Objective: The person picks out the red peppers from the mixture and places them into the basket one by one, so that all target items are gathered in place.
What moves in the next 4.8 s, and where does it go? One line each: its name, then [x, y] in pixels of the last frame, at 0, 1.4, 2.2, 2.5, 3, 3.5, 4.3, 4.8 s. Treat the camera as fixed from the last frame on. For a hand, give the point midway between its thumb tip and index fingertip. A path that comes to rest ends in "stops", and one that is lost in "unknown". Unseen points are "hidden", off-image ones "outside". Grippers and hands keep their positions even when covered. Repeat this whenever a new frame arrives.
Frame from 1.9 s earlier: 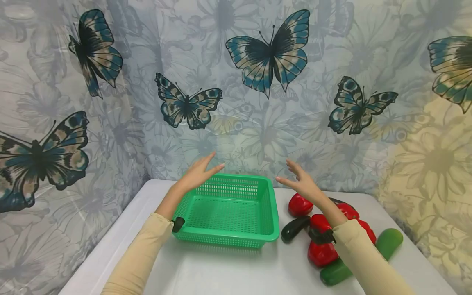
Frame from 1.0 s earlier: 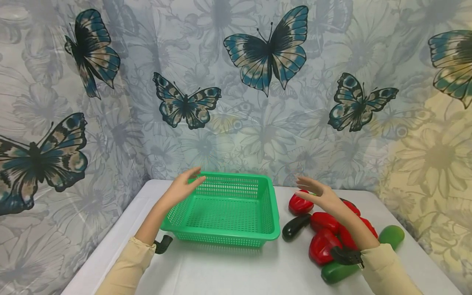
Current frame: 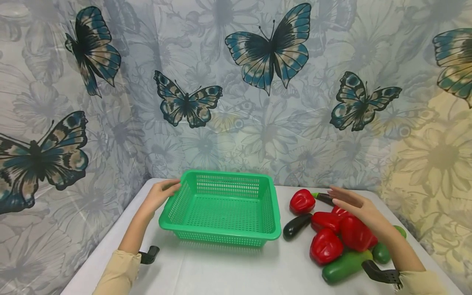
red bell pepper: [355, 234] [355, 234] [355, 234] [355, 234] [354, 232] [354, 231] [359, 226] [355, 214]
left hand: [185, 183] [174, 188] [175, 195] stops
right hand: [340, 195] [372, 217] [373, 228] [373, 229] [370, 227] [370, 226] [375, 221] [372, 210]

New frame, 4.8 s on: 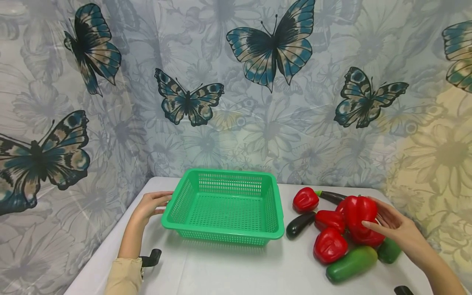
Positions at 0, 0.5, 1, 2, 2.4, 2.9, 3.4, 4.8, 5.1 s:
red bell pepper: [360, 214] [346, 204] [335, 197] [315, 190] [310, 189] [306, 189] [300, 187] [281, 182] [278, 182]
right hand: [377, 209] [362, 199] [351, 192] [331, 185] [324, 184] [321, 184] [315, 182] [294, 178] [291, 178]

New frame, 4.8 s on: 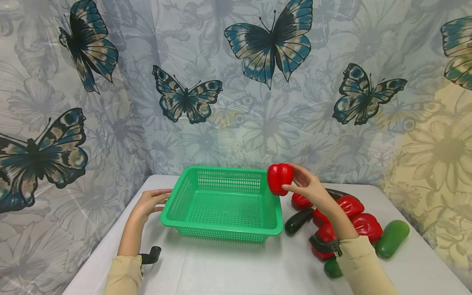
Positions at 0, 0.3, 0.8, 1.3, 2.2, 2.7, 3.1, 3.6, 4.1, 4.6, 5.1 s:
red bell pepper: [280, 179] [276, 179] [272, 179] [269, 178] [262, 178] [259, 180] [259, 182] [256, 182] [252, 184] [250, 185] [250, 188]
right hand: [293, 175] [290, 175] [285, 175] [281, 174] [272, 173] [269, 175] [268, 177] [265, 177] [261, 179] [258, 180] [258, 184]

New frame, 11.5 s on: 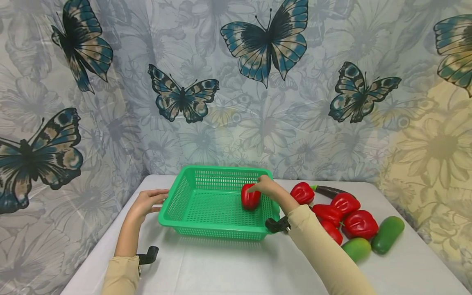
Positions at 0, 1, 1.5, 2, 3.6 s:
right hand: [260, 185] [258, 183] [266, 183] [281, 183] [352, 195]

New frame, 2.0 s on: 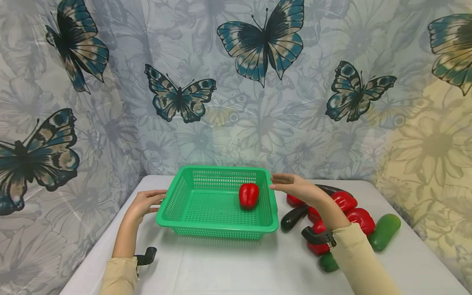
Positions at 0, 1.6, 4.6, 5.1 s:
right hand: [278, 182] [349, 193] unknown

